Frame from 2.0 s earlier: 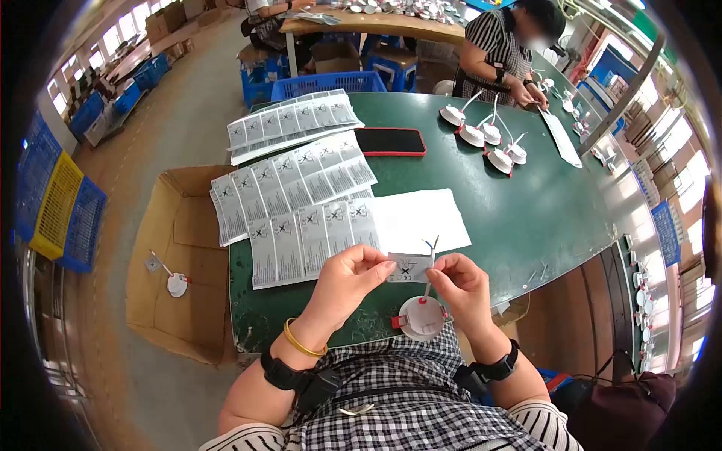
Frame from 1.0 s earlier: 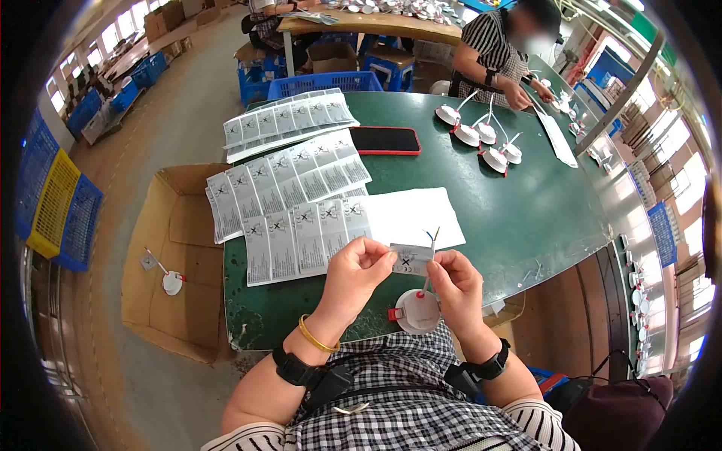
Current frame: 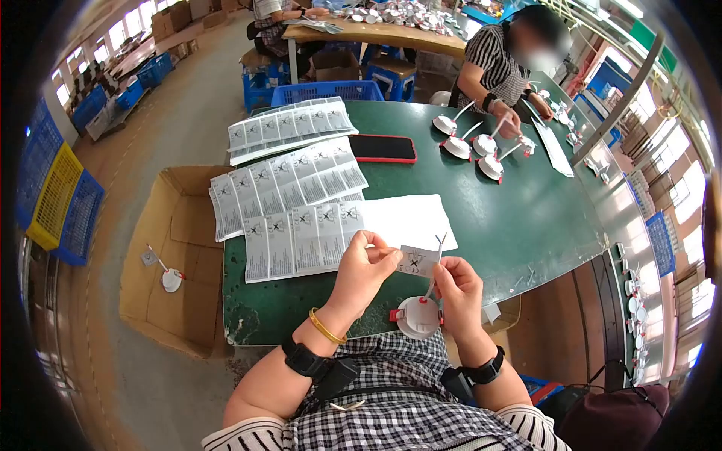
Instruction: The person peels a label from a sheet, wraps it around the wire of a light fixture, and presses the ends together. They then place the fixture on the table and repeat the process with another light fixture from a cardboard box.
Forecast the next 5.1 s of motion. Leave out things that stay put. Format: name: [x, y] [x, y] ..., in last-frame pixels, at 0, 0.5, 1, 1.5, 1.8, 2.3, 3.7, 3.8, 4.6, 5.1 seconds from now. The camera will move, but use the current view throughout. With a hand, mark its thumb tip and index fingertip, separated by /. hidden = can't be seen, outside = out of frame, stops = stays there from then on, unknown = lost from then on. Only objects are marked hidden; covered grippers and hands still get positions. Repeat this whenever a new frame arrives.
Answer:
white round light fixture with red clips: [417, 317] [417, 319] [416, 322] [413, 324] [413, 328] [413, 318] [181, 246] [170, 240] stops
white round light fixture with red clips: [491, 168] [491, 168] [491, 168] [491, 168] [491, 168] [491, 168] [487, 186] [473, 217] [431, 270] [398, 308]
gray printed label: [417, 262] [417, 267] [406, 273] [393, 279] [389, 282] [393, 269] [180, 216] stops
left hand: [397, 255]/[387, 247] [415, 267]/[417, 274] [420, 262]/[423, 264] [428, 266]/[425, 266] [429, 275]/[425, 277] [425, 281]/[413, 287] [211, 193]/[216, 191] [266, 214]/[268, 208] [416, 329]/[413, 308] [402, 329]/[413, 304]
right hand: [437, 267]/[434, 268] [447, 269]/[444, 269] [445, 275]/[438, 277] [430, 287]/[424, 289] [430, 288]/[426, 293] [440, 282]/[434, 286] [501, 179]/[499, 174] [489, 204]/[490, 198] [407, 296]/[412, 294] [425, 255]/[414, 249]

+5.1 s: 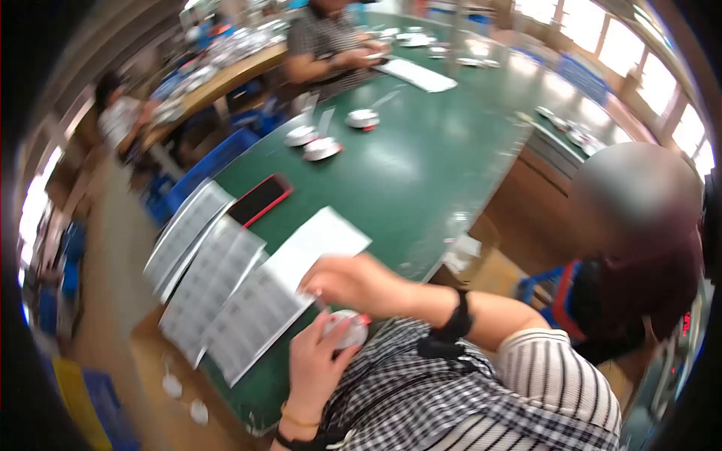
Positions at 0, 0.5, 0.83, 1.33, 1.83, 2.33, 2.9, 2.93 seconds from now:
gray printed label: [276, 293] [276, 293] [300, 281] [288, 273] [273, 358] [348, 330] [355, 339] [354, 337]
half-used white label sheet: [284, 289] [305, 275] [312, 272] [311, 267] [309, 275] stops
left hand: [357, 348]/[348, 325] [278, 285]/[276, 277] [292, 260]/[289, 249] [294, 276]/[288, 269] [253, 365]/[251, 360] [307, 355]/[307, 343] [344, 350]/[340, 336] [341, 349]/[336, 337]
right hand: [316, 288]/[307, 286] [349, 264]/[328, 246] [321, 274]/[305, 251] [318, 276]/[305, 259] [329, 273]/[313, 253] [383, 318]/[354, 316] [363, 324]/[353, 323] [362, 322]/[351, 320]

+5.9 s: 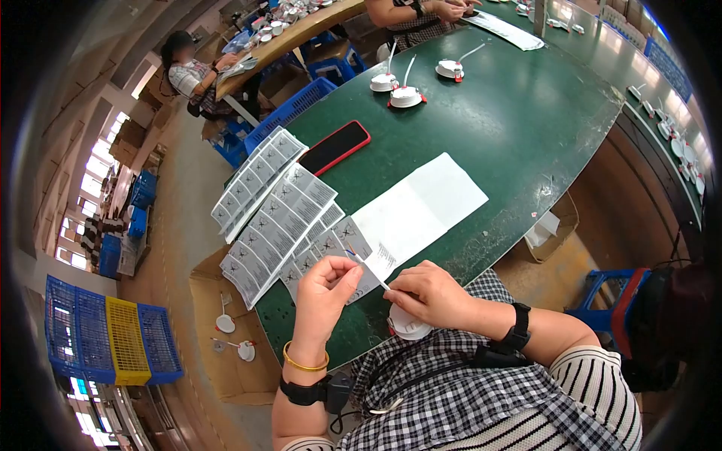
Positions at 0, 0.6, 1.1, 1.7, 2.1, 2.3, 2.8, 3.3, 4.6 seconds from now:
white round light fixture with red clips: [410, 321] [409, 322] [408, 318] [395, 324] [374, 327] [366, 328] [359, 332] [367, 328] [382, 321]
gray printed label: [376, 264] [376, 263] [377, 263] [365, 278] [358, 273] [360, 272] [360, 274] [362, 272] [380, 265]
left hand: [358, 270]/[357, 269] [359, 270]/[357, 269] [360, 272]/[359, 269] [358, 272]/[357, 269] [352, 277]/[346, 264] [349, 282]/[340, 272] [338, 279]/[344, 279] [344, 276]/[347, 278] [361, 267]/[358, 269]
right hand: [392, 298]/[396, 298] [392, 298]/[398, 298] [393, 288]/[395, 279] [380, 284]/[384, 274] [379, 273]/[385, 268] [382, 271]/[388, 267] [383, 271]/[389, 266] [384, 270]/[389, 267] [401, 256]/[404, 259]

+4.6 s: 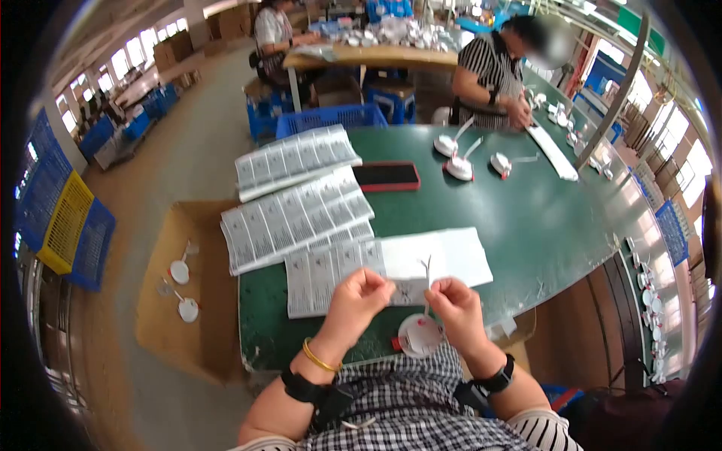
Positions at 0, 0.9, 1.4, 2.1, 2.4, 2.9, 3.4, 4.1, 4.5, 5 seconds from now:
white round light fixture with red clips: [420, 336] [435, 335] [443, 337] [452, 335] [451, 332] [462, 339] [591, 207] hidden hidden hidden
white round light fixture with red clips: [500, 165] [500, 165] [500, 165] [500, 165] [500, 165] [500, 165] [500, 165] [512, 170] [456, 295] [403, 336]
gray printed label: [408, 292] [428, 289] [431, 294] [440, 292] [435, 292] [447, 290] hidden hidden hidden hidden
left hand: [391, 287]/[386, 288] [426, 293]/[422, 294] [440, 294]/[438, 290] [439, 289]/[439, 289] [435, 293]/[433, 291] [445, 295]/[444, 296] [414, 315]/[415, 326] [415, 316]/[420, 323] [421, 313]/[425, 308] [414, 347]/[417, 325]
right hand: [429, 292]/[429, 296] [450, 292]/[448, 296] [449, 297]/[447, 299] [458, 295]/[454, 298] [452, 299]/[452, 299] [467, 302]/[464, 303] [580, 226]/[584, 220] [519, 162]/[520, 159] [478, 269]/[477, 254] [414, 334]/[414, 323]

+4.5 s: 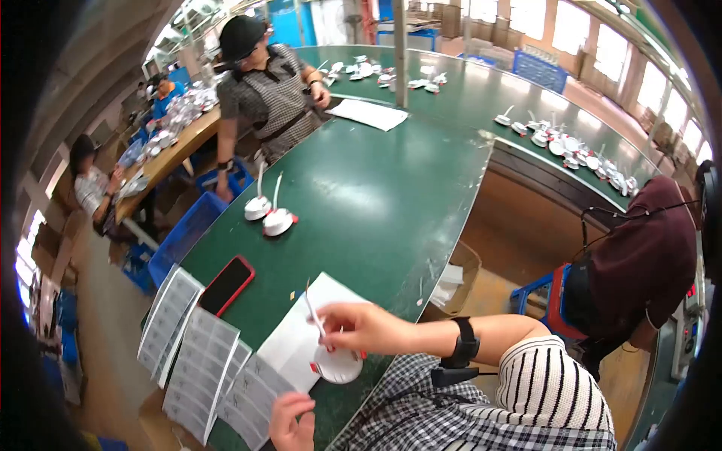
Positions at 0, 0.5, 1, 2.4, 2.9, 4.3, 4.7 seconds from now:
white round light fixture with red clips: [337, 362] [330, 417] [327, 412] [323, 410] [323, 410] [336, 422] [343, 424]
gray printed label: [272, 379] [272, 379] [272, 379] [278, 376] outside [297, 396] [299, 389]
half-used white label sheet: [292, 355] [292, 355] [292, 355] [295, 341] stops
left hand: [308, 411]/[311, 404] [343, 421]/[327, 408] [345, 419]/[326, 408] [261, 356]/[258, 359] outside [291, 415]/[286, 406] [288, 407]/[287, 402]
right hand: [327, 339]/[317, 325] [325, 421]/[313, 419] [288, 405]/[286, 401] [299, 363]/[279, 347] [300, 375]/[279, 357] [319, 411]/[313, 407] [323, 415]/[324, 413]

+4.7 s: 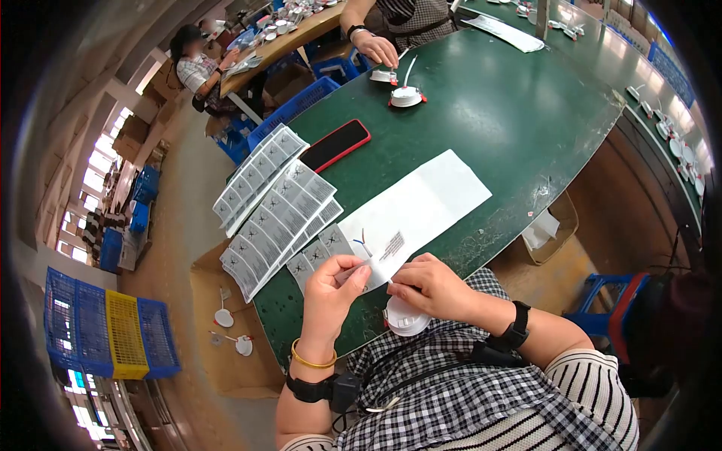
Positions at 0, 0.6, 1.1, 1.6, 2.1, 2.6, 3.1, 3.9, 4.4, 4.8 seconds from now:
gray printed label: [381, 257] [380, 254] [381, 253] [381, 253] [382, 253] [382, 252] [383, 251] [382, 251] [366, 265] [356, 267]
left hand: [364, 270]/[364, 265] [364, 262]/[364, 260] [365, 261]/[365, 260] [364, 261]/[364, 259] [364, 261]/[364, 258] [364, 261]/[364, 258] [365, 259]/[365, 259] [364, 258]/[365, 257] [364, 259]/[366, 257] [363, 271]/[355, 253]

